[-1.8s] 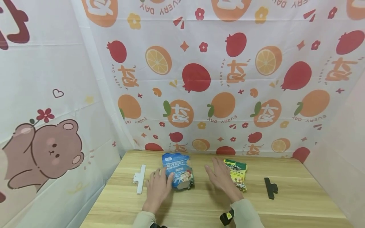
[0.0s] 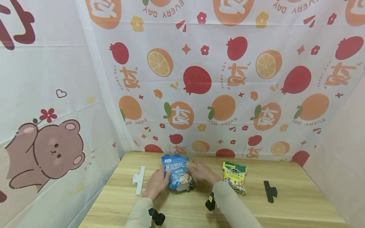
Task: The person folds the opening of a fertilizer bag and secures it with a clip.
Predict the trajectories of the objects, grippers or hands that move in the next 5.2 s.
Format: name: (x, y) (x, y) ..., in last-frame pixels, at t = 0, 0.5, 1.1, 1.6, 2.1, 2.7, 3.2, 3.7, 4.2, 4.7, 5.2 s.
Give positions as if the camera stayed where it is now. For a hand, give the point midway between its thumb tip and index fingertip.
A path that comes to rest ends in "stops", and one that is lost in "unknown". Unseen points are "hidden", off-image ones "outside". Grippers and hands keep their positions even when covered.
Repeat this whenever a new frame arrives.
blue fertilizer bag: (178, 173) (178, 172) (178, 173) (178, 173) (178, 172) (179, 172) (179, 170) (180, 169) (180, 168) stops
left hand: (157, 169) (159, 169) (161, 169) (162, 169) (161, 169) (162, 167) (162, 165) (163, 166) stops
right hand: (181, 164) (178, 166) (177, 168) (177, 169) (177, 170) (177, 168) (177, 167) (179, 166) (179, 165) stops

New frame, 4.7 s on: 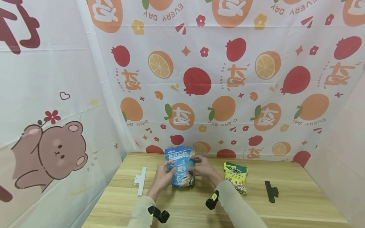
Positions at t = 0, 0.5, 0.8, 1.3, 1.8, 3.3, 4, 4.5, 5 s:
left hand: (166, 167) (166, 167) (166, 167) (166, 167) (165, 169) (162, 161) (161, 161) (162, 161) (164, 162)
right hand: (180, 165) (180, 163) (180, 162) (180, 162) (181, 162) (180, 153) (177, 155) (172, 159) (170, 161)

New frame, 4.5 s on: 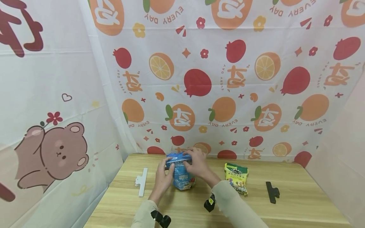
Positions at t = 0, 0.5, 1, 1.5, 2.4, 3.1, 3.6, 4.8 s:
left hand: (163, 162) (165, 162) (168, 163) stops

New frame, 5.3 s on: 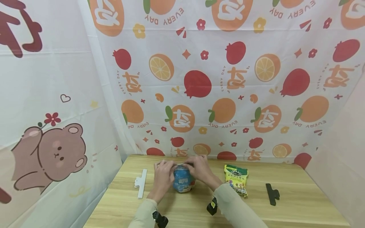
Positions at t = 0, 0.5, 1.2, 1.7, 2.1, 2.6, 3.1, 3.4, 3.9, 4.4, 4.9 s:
left hand: (167, 167) (165, 167) (163, 169) (162, 170) (161, 170) (160, 169) (157, 169) (157, 170) (157, 170) (157, 170) (161, 167)
right hand: (173, 166) (173, 166) (175, 168) (177, 167) (179, 167) (182, 166) (183, 166) (183, 166) (185, 166) stops

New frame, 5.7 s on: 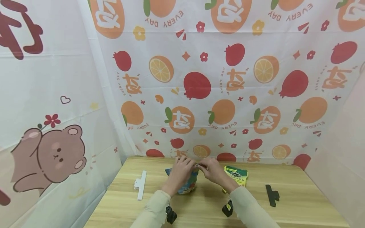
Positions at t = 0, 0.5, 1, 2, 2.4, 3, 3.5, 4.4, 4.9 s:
left hand: (187, 166) (187, 168) (186, 168) (180, 168) (180, 169) (179, 170) (176, 170) (175, 170) (171, 171)

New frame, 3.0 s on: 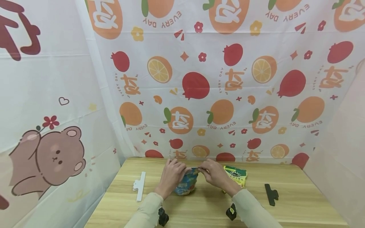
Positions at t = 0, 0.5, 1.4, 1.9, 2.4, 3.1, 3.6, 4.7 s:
left hand: (179, 171) (175, 171) (174, 171) (170, 172) (166, 172) (158, 173) stops

